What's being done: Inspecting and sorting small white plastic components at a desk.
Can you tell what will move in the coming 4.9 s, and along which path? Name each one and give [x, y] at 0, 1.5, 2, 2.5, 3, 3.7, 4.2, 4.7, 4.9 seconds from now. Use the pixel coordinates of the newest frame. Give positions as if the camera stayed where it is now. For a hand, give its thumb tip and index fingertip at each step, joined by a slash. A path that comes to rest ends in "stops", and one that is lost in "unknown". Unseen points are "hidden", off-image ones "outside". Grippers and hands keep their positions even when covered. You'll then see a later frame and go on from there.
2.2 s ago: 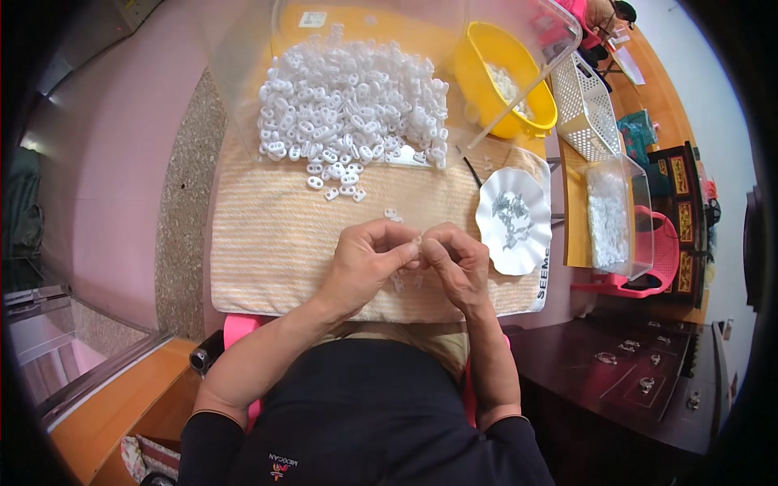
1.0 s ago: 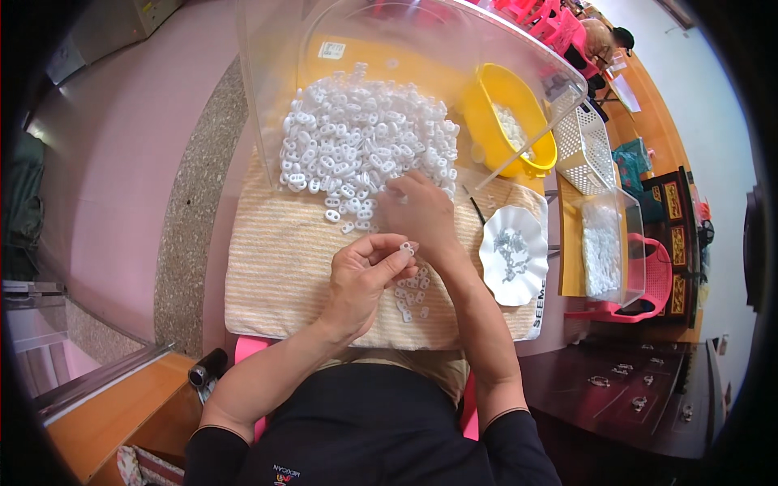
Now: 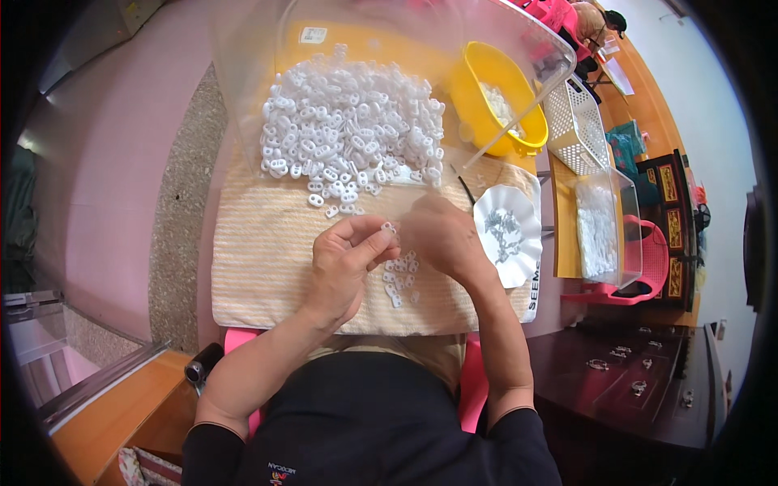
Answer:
small white plastic two-hole insert: [389, 228] [390, 230] [392, 233] [394, 238] [396, 240] [400, 245] stops
left hand: [384, 235]/[385, 223] [385, 235]/[384, 225] [388, 238]/[389, 228] [393, 240]/[394, 234] [395, 243]/[397, 237] [397, 248]/[400, 241] stops
right hand: [418, 232]/[413, 221] [431, 233]/[427, 229] [423, 227]/[421, 212] [413, 245]/[412, 227] [416, 247]/[411, 228] [419, 251]/[412, 231] stops

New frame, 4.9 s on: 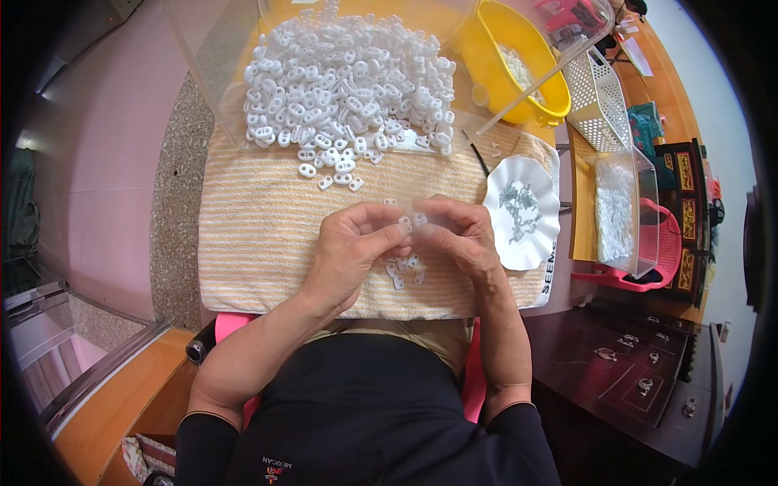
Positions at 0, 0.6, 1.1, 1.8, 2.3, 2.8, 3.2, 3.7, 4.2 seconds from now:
small white plastic two-hole insert: [406, 224] [408, 224] [409, 224] [415, 230] [416, 236] [420, 239] hidden hidden hidden
white plastic oval cord-lock housing: [419, 220] [418, 223] [419, 224] [426, 230] [423, 237] [424, 239] hidden hidden hidden
left hand: [403, 226]/[405, 218] [402, 229]/[405, 219] [404, 228]/[404, 222] [405, 234]/[406, 226] [409, 238]/[401, 239] [413, 241]/[408, 241] [415, 237]/[417, 236] [406, 223]/[406, 220] [406, 220]/[405, 218]
right hand: [425, 232]/[415, 210] [420, 236]/[411, 216] [420, 236]/[411, 215] [425, 243]/[416, 223] [424, 251]/[415, 227] [421, 255]/[415, 232] [534, 167]/[532, 160] [473, 152]/[477, 142] [433, 165]/[431, 161]

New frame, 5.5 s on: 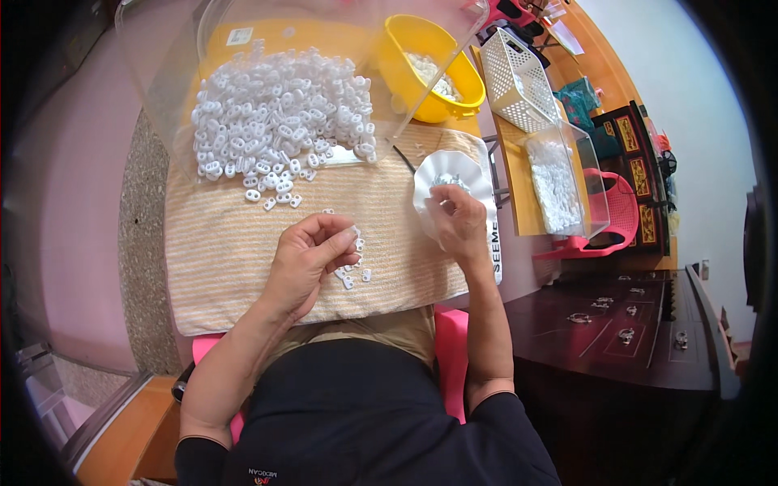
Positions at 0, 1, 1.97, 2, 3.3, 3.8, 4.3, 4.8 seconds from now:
small white plastic two-hole insert: [356, 230] [343, 222] [340, 219] [340, 219] hidden hidden [349, 225] [346, 225]
left hand: [349, 233]/[351, 229] [338, 228]/[336, 220] [336, 227]/[336, 219] [336, 227]/[336, 219] [348, 230]/[356, 230] [345, 230]/[353, 233] [342, 229]/[345, 216] [342, 228]/[343, 222]
right hand: [431, 202]/[433, 195] [440, 203]/[439, 199] [438, 207]/[442, 204] [438, 206]/[442, 203] [360, 234]/[360, 228] [358, 237]/[358, 231] [365, 225]/[362, 223] [361, 229]/[357, 226]

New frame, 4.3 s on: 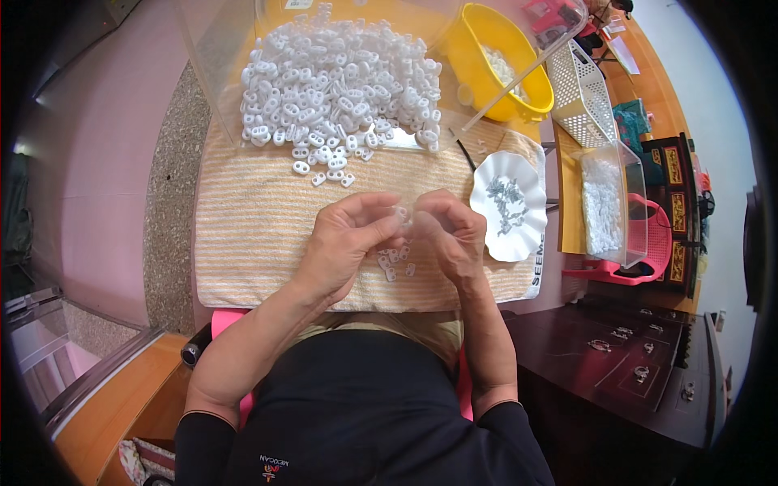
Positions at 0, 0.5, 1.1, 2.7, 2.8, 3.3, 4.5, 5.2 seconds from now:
small white plastic two-hole insert: [402, 215] [399, 214] [400, 217] [401, 216] [399, 215] [385, 201] [374, 193] [377, 196]
left hand: [395, 218]/[399, 204] [396, 217]/[397, 210] [397, 219]/[397, 213] [399, 222]/[400, 213] [399, 222]/[401, 211] [385, 207]/[388, 195] [368, 199]/[369, 185] [373, 200]/[372, 188]
right hand: [419, 217]/[416, 214] [414, 221]/[411, 217] [414, 221]/[413, 219] [410, 220]/[406, 224] [412, 217]/[406, 221] [414, 183]/[411, 180] [381, 162]/[388, 158] [401, 188]/[403, 185]

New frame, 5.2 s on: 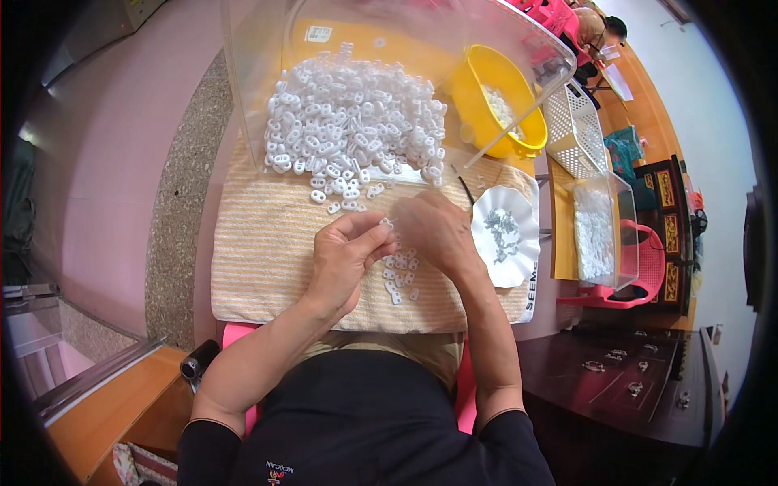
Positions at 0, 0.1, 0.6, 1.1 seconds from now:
left hand: [383, 228]/[383, 218] [383, 229]/[382, 218] [390, 231]/[392, 226] [394, 234]/[396, 230]
right hand: [407, 219]/[409, 216] [406, 220]/[408, 216] [415, 229]/[412, 212] [414, 241]/[408, 222]

